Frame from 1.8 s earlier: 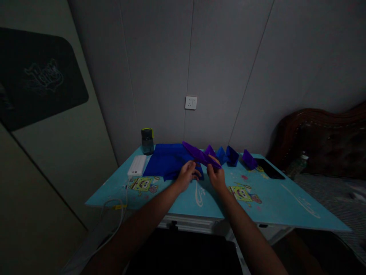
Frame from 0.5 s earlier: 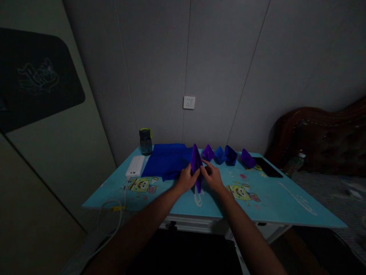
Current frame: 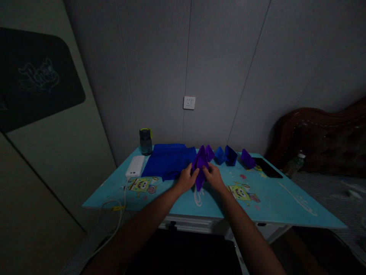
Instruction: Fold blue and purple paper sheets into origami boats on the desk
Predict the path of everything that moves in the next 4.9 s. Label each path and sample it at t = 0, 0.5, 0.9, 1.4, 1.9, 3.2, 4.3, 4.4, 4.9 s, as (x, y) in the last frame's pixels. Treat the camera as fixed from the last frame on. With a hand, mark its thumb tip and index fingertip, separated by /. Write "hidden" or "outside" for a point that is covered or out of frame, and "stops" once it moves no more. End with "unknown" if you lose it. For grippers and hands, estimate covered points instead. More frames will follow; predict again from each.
large purple paper boat: (200, 167) (199, 170) (198, 170) (199, 169) (196, 171) (198, 171) (210, 171) (226, 169) (263, 185)
left hand: (199, 170)/(200, 166) (197, 169)/(197, 169) (195, 166)/(196, 165) (197, 167)/(198, 167) (202, 171)/(196, 161) (198, 168)/(198, 161) (199, 168)/(197, 161) (200, 170)/(198, 161) (204, 175)/(206, 178)
right hand: (203, 167)/(199, 165) (201, 169)/(198, 166) (202, 167)/(197, 163) (204, 165)/(200, 164) (201, 169)/(199, 162) (203, 166)/(201, 160) (219, 188)/(219, 187) (234, 189)/(233, 188) (271, 202)/(270, 200)

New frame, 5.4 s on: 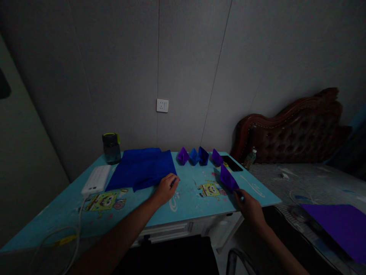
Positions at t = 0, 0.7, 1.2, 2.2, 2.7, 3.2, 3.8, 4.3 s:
right hand: (235, 195)/(235, 191) (238, 194)/(240, 188) (240, 194)/(239, 189) (242, 189)/(241, 188) (241, 190)/(242, 187) (242, 192)/(242, 188) (242, 193)/(242, 189) (244, 193)/(245, 188)

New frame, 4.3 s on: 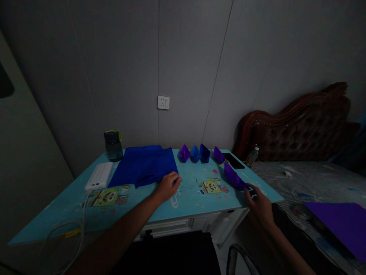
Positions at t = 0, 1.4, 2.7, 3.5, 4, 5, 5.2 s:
blue paper sheet: (145, 168) (145, 168) (145, 168) (145, 168) (141, 167) (146, 185) (149, 193)
left hand: (180, 178)/(181, 184) (181, 180)/(181, 185) (181, 180)/(181, 186) (161, 171)/(161, 163) (160, 175)/(159, 167) (174, 188)/(169, 191) (190, 206)/(185, 209)
right hand: (246, 191)/(247, 186) (209, 160)/(210, 161) (207, 160)/(209, 158) (185, 173)/(182, 171) (175, 165)/(171, 163) (173, 167)/(169, 176) (172, 169)/(174, 178)

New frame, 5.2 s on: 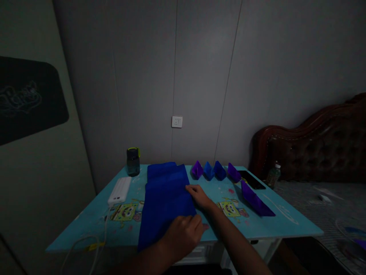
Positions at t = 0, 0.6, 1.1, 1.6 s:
blue paper sheet: (167, 210) (184, 182) stops
left hand: (206, 229)/(201, 231) (171, 169)/(175, 174) (171, 180)/(171, 175) (169, 180)/(171, 175)
right hand: (186, 187)/(188, 196) (205, 174)/(202, 176) (197, 181)/(195, 177) (197, 182)/(197, 174)

